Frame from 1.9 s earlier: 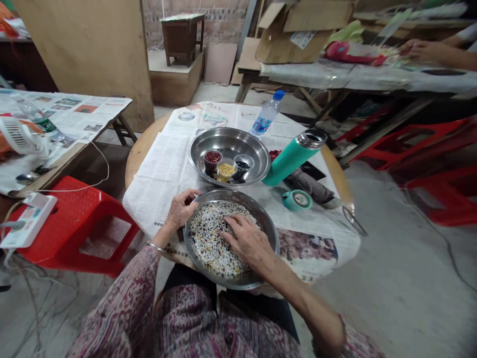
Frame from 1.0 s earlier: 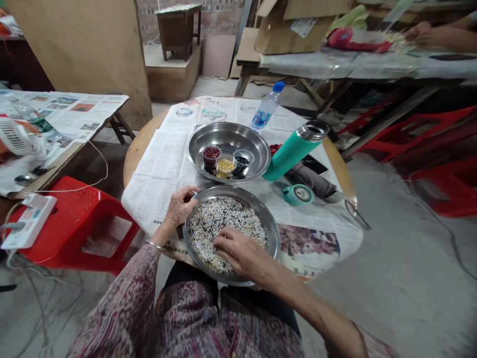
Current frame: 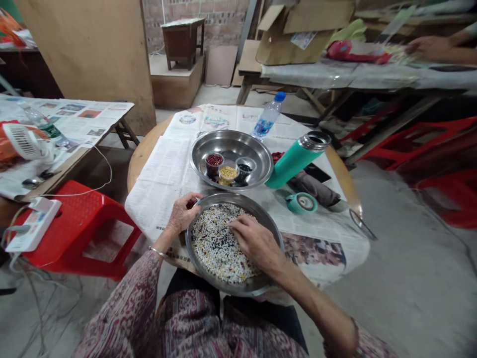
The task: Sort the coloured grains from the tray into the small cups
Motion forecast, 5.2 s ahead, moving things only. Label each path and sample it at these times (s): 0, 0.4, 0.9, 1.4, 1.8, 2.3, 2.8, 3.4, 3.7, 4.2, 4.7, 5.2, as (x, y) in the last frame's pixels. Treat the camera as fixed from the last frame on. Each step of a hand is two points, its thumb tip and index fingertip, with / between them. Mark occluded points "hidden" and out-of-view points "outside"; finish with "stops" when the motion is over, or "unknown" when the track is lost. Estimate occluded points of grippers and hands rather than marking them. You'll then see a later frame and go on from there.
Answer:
small yellow grain: (229, 225) (231, 174) (225, 172) (228, 168) hidden hidden hidden hidden hidden hidden hidden hidden
right hand: (234, 229)/(228, 231) (234, 174)/(229, 176) (229, 171)/(225, 172) (232, 168)/(227, 169) (215, 269)/(217, 276) (203, 226)/(204, 222) (246, 234)/(245, 228) (235, 267)/(234, 274) (235, 245)/(226, 245) (230, 236)/(221, 237) (225, 244)/(220, 245) (227, 238)/(219, 224)

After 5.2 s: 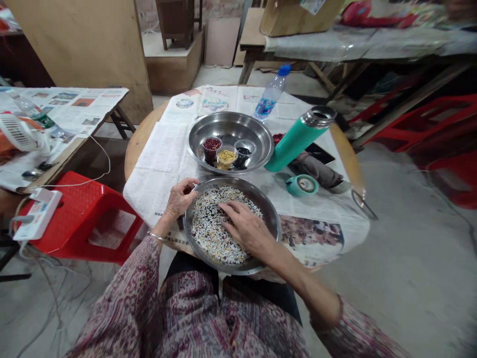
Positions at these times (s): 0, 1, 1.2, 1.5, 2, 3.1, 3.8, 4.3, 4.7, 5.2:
left hand: (197, 193)/(200, 185) (197, 193)/(199, 186) (197, 193)/(200, 185) (196, 193)/(199, 185) (196, 193)/(200, 185) (251, 213)/(259, 211) (252, 250)/(260, 245) (224, 220)/(220, 209) (239, 244)/(253, 239) (227, 223)/(221, 210)
right hand: (224, 222)/(216, 209) (228, 250)/(219, 253) (232, 238)/(222, 242) (224, 206)/(222, 199) (235, 223)/(224, 223) (269, 228)/(261, 213) (275, 231)/(261, 213) (268, 229)/(265, 212) (268, 228)/(272, 213) (272, 228)/(269, 214)

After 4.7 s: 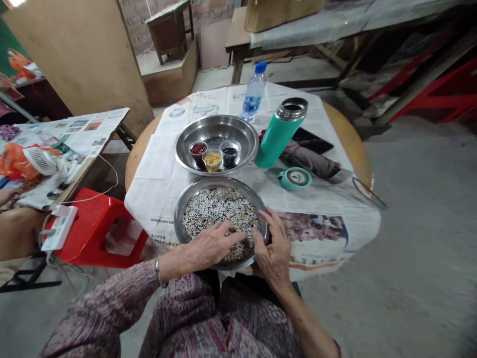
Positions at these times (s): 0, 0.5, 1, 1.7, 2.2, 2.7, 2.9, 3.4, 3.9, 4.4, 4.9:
left hand: (228, 244)/(243, 239) (217, 225)/(212, 212) (224, 211)/(233, 210) (246, 229)/(242, 202) (235, 226)/(225, 194) (233, 217)/(234, 215) (222, 223)/(229, 222) (215, 249)/(226, 251) (227, 224)/(232, 224) (233, 252)/(242, 256) (201, 215)/(206, 206)

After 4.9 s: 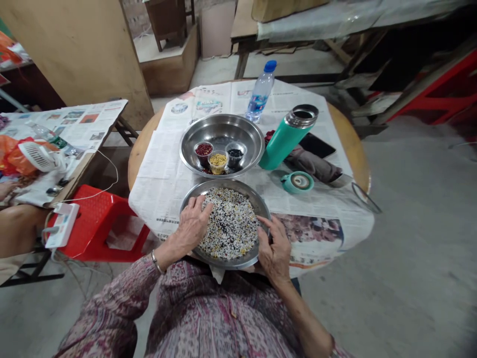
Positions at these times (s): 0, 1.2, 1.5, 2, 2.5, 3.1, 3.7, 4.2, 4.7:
small coloured grain: hidden hidden hidden hidden hidden hidden hidden (220, 196) (208, 158)
left hand: (206, 216)/(211, 207) (210, 232)/(213, 237) (221, 232)/(226, 233) (202, 210)/(209, 210) (215, 234)/(218, 230) (214, 220)/(223, 220) (206, 232)/(220, 230) (213, 228)/(220, 225) (212, 231)/(220, 227)
right hand: (261, 228)/(256, 218) (253, 227)/(249, 217) (232, 215)/(229, 210) (234, 205)/(228, 202) (224, 223)/(218, 224) (232, 221)/(229, 222) (232, 215)/(225, 216) (223, 197)/(218, 198) (215, 160)/(210, 162)

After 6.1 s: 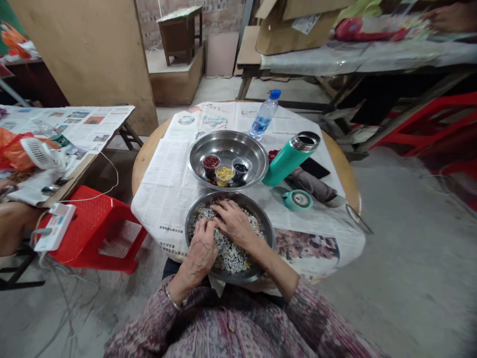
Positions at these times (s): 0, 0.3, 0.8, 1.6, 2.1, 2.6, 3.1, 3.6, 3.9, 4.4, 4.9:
right hand: (217, 217)/(210, 209) (218, 215)/(214, 215) (224, 254)/(216, 253) (228, 243)/(223, 233) (227, 226)/(224, 222) (227, 261)/(220, 266) (222, 229)/(217, 223) (239, 237)/(234, 232) (236, 257)/(231, 263) (233, 234)/(217, 230) (232, 246)/(224, 249)

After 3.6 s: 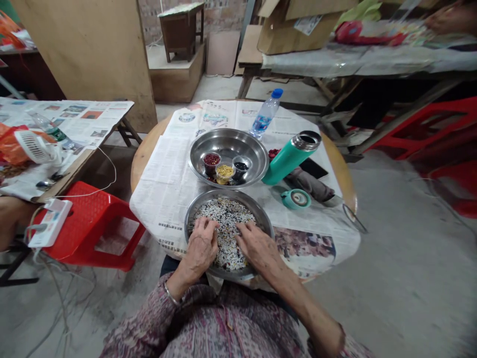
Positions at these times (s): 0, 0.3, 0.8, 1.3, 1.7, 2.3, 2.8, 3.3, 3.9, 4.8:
small black grain: hidden hidden hidden hidden (228, 221) (241, 163) (236, 166) hidden hidden hidden
left hand: (213, 231)/(221, 229) (211, 231)/(221, 228) (207, 230)/(219, 221) (208, 230)/(219, 223) (211, 231)/(222, 227) (215, 233)/(222, 231) (216, 234)/(222, 234) (212, 233)/(222, 230) (203, 229)/(214, 223) (216, 234)/(224, 222)
right hand: (238, 234)/(233, 229) (234, 254)/(229, 259) (231, 231)/(215, 227) (230, 243)/(223, 246) (234, 227)/(225, 225) (245, 163)/(241, 164) (239, 166)/(235, 168) (243, 166)/(240, 169) (226, 218)/(222, 220) (243, 241)/(237, 242)

